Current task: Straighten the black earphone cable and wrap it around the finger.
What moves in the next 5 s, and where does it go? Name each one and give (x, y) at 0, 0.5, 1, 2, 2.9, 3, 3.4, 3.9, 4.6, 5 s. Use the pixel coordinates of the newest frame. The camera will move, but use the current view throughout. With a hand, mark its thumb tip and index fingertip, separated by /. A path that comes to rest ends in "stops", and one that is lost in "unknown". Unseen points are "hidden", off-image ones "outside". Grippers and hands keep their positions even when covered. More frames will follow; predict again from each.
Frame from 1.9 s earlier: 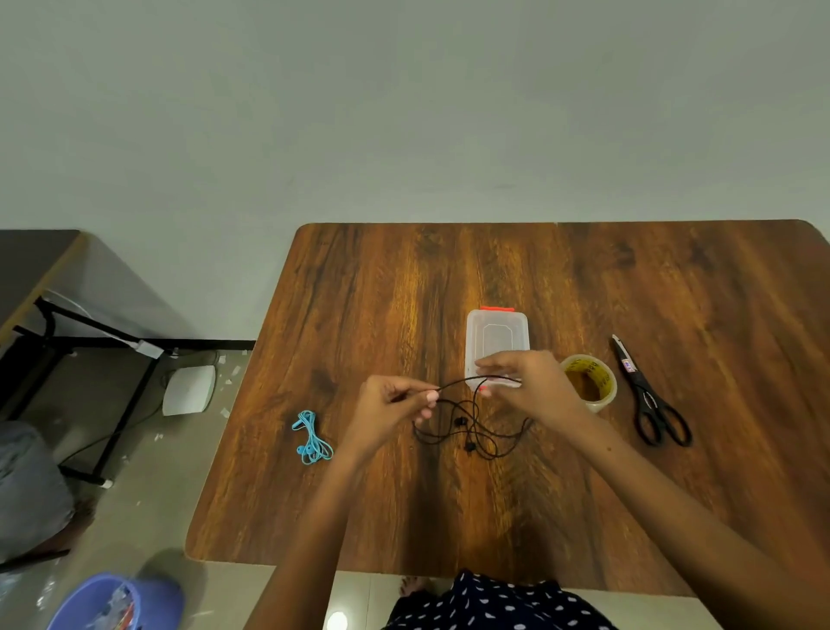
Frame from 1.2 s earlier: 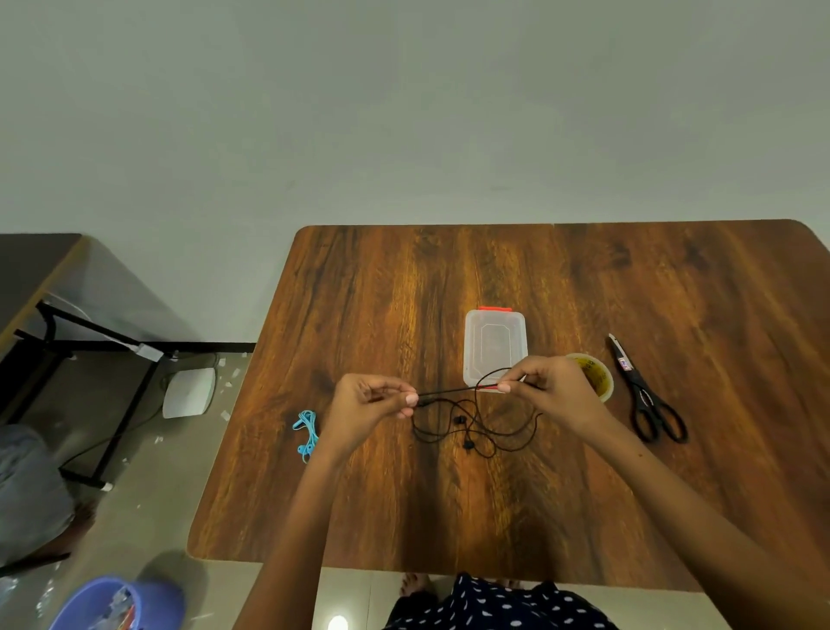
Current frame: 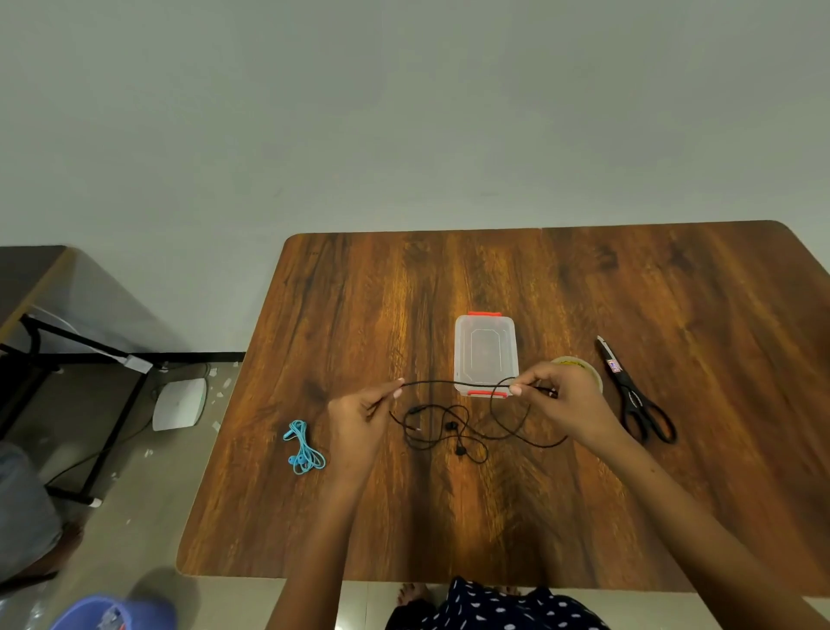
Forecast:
left hand: (399, 393)/(400, 375) (461, 392)/(465, 368) (425, 387)/(427, 368) (413, 380)/(419, 359) (433, 388)/(445, 369) (429, 388)/(438, 370) (454, 392)/(461, 359) (397, 370)/(404, 351) (471, 382)/(481, 368) (415, 378)/(421, 366)
right hand: (513, 391)/(511, 389) (463, 386)/(460, 387) (523, 390)/(520, 387) (530, 391)/(527, 389) (507, 397)/(504, 395) (514, 396)/(511, 394) (491, 383)/(489, 384) (526, 386)/(522, 383) (483, 380)/(482, 380) (534, 395)/(530, 393)

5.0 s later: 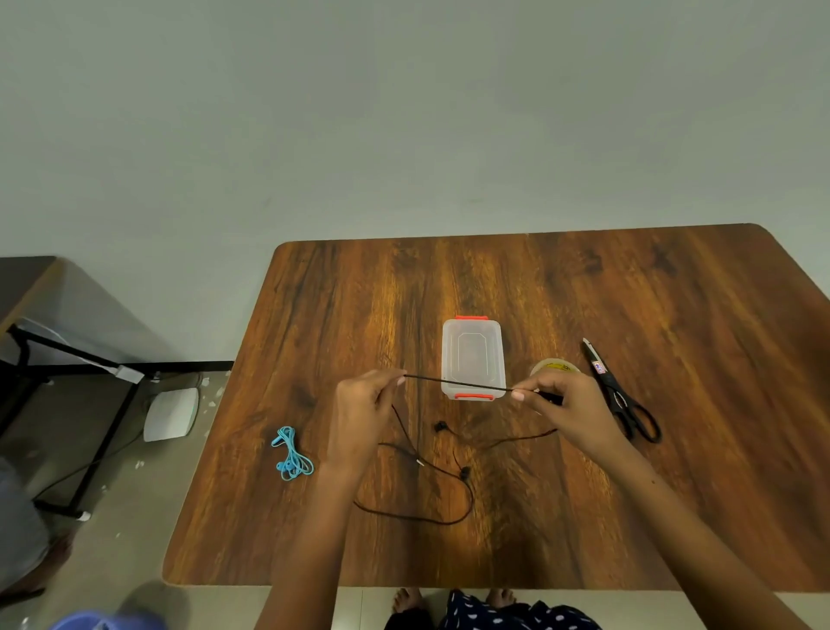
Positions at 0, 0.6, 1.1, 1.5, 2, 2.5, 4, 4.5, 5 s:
black earphone cable: (446, 429) (457, 436) (445, 413) (444, 434) (457, 421) (455, 421) (447, 413) (445, 412) (426, 414)
left hand: (399, 380)/(405, 369) (467, 402)/(471, 385) (412, 386)/(418, 364) (455, 397)/(458, 383) (441, 367)/(452, 363) (441, 361)/(452, 356) (429, 350)/(443, 345) (436, 363)/(447, 357) (394, 378)/(402, 363)
right hand: (515, 395)/(512, 393) (471, 399)/(468, 394) (492, 392)/(490, 391) (476, 390)/(473, 392) (486, 377)/(485, 381) (470, 380)/(471, 383) (491, 353)/(502, 381) (459, 371)/(461, 380) (491, 383)/(492, 389)

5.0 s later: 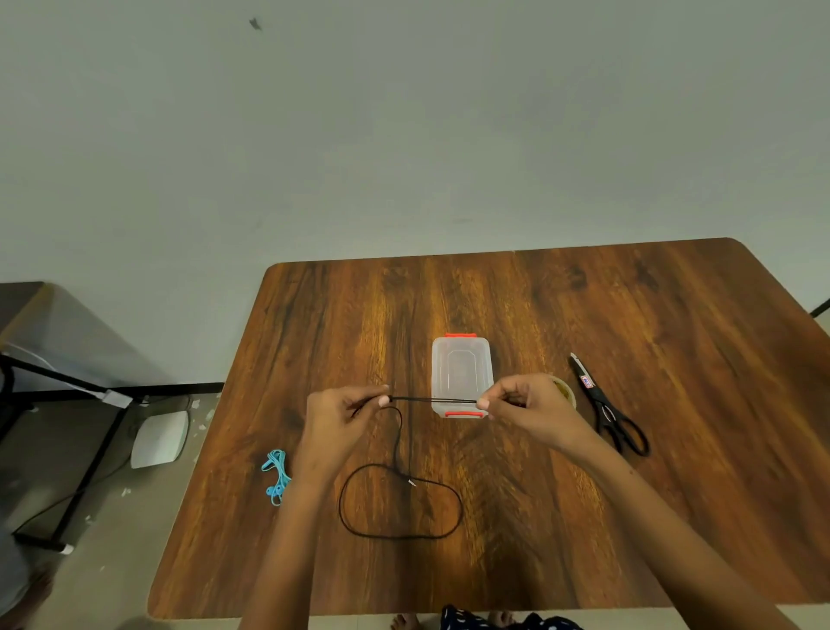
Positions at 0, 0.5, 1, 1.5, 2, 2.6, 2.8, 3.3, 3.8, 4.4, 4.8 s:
black earphone cable: (415, 435) (441, 440) (432, 449) (428, 451) (426, 465) (426, 473) (427, 473) (434, 446) (451, 461) stops
left hand: (382, 399)/(390, 384) (450, 411)/(456, 397) (433, 420)/(436, 380) (427, 401)/(440, 393) (387, 432)/(395, 418) (394, 453)/(391, 446) (396, 437)/(398, 436) (423, 391)/(425, 386) (399, 466)/(409, 449) (407, 391)/(399, 381) (408, 390)/(412, 391)
right hand: (478, 402)/(480, 408) (453, 403)/(454, 410) (478, 405)/(478, 409) (481, 411)/(482, 415) (464, 428)/(460, 421) (468, 461)/(462, 452) (473, 459)/(466, 451) (438, 394)/(431, 390) (480, 402)/(475, 395) (439, 411)/(434, 396) (430, 396)/(421, 396)

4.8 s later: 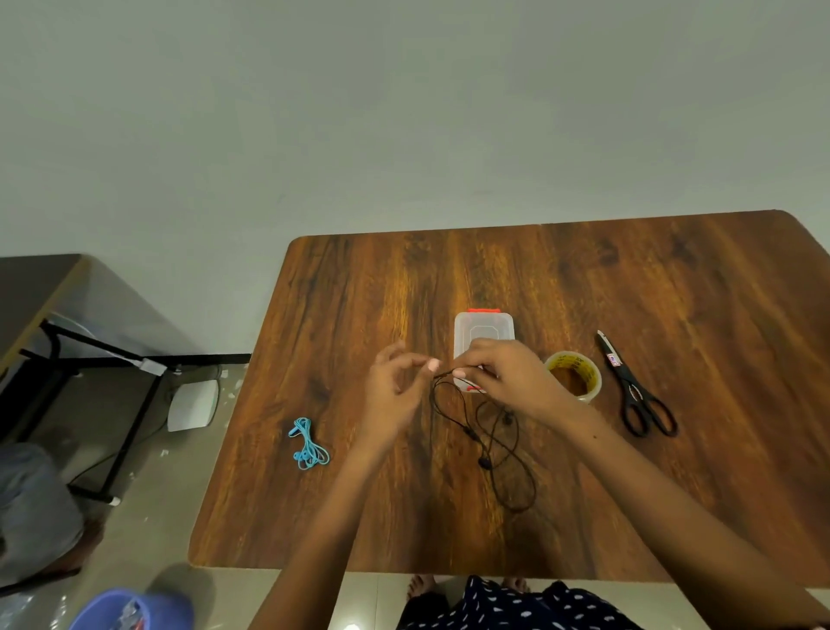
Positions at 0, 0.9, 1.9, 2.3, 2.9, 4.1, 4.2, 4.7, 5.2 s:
black earphone cable: (477, 434) (475, 430) (473, 427) (463, 427) (452, 403) (453, 398) (449, 394) (454, 415) (446, 395)
left hand: (432, 363)/(436, 364) (461, 385)/(459, 347) (453, 422)/(450, 370) (470, 443)/(485, 390) (451, 390)/(422, 351) (456, 392)/(436, 350) (450, 382)/(420, 345) (461, 435)/(472, 383) (456, 398)/(446, 352)
right hand: (455, 370)/(445, 369) (463, 381)/(452, 384) (458, 397)/(457, 398) (461, 382)/(464, 379) (451, 418)/(452, 431) (461, 414)/(448, 411) (450, 409)/(449, 418) (466, 385)/(464, 379) (464, 406)/(453, 405)

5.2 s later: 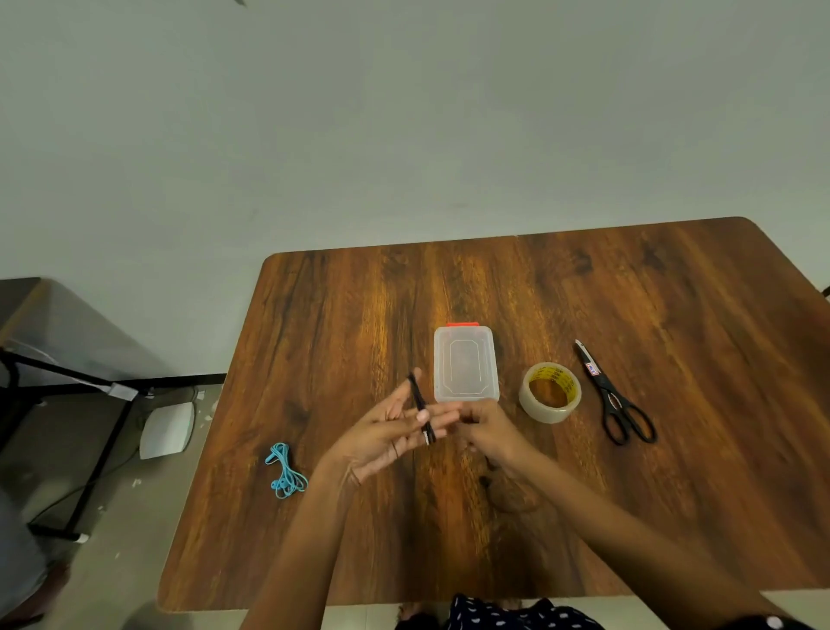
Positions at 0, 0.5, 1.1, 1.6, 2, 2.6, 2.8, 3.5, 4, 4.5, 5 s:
black earphone cable: (425, 416) (429, 423) (440, 439) (437, 445) (439, 436) (433, 402) (420, 389) (428, 420) (443, 440) (435, 424) (426, 415)
left hand: (435, 420)/(424, 371) (440, 438)/(429, 381) (445, 465)/(470, 419) (443, 457)/(470, 415) (444, 456)/(472, 409) (445, 407)/(441, 367) (433, 393)/(427, 360) (444, 443)/(446, 402) (453, 461)/(471, 418) (445, 438)/(458, 400) (433, 418)/(452, 385)
right hand: (444, 425)/(434, 425) (439, 435)/(434, 429) (445, 421)/(438, 401) (446, 407)/(441, 397) (449, 389)/(442, 392) (441, 414)/(427, 407) (433, 418)/(427, 426) (449, 415)/(443, 411) (449, 397)/(445, 393) (459, 394)/(444, 391) (440, 405)/(436, 398)

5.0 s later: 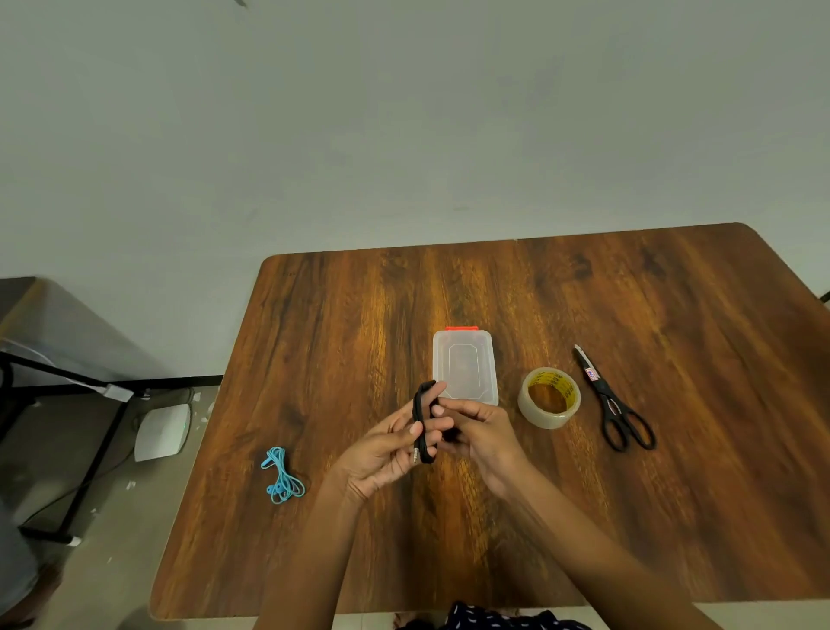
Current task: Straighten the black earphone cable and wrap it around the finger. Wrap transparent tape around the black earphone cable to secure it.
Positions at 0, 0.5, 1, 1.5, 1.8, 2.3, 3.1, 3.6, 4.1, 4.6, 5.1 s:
black earphone cable: (424, 421) (435, 416) (430, 419) (422, 415) (426, 410) (428, 408) (421, 422) (439, 419) (509, 399) (563, 398) (564, 414)
roll of transparent tape: (549, 397) (549, 397) (549, 397) (549, 397) (549, 397) (549, 397) (549, 397) (549, 397) (578, 388) (600, 399) (592, 383)
left hand: (432, 424)/(451, 390) (429, 422)/(438, 417) (438, 426)/(448, 410) (435, 426)/(455, 419) (436, 418)/(451, 410) (434, 417)/(447, 416) (421, 418)/(434, 424) (439, 415)/(450, 416) (508, 394)/(520, 396) (559, 399)/(570, 410) (555, 411)/(552, 385)
right hand: (439, 411)/(434, 403) (446, 406)/(449, 396) (431, 424)/(427, 409) (438, 431)/(426, 413) (443, 418)/(430, 402) (435, 422)/(430, 412) (434, 430)/(428, 420) (510, 411)/(501, 411) (557, 410)/(542, 399) (566, 418)/(562, 410) (565, 370)/(563, 366)

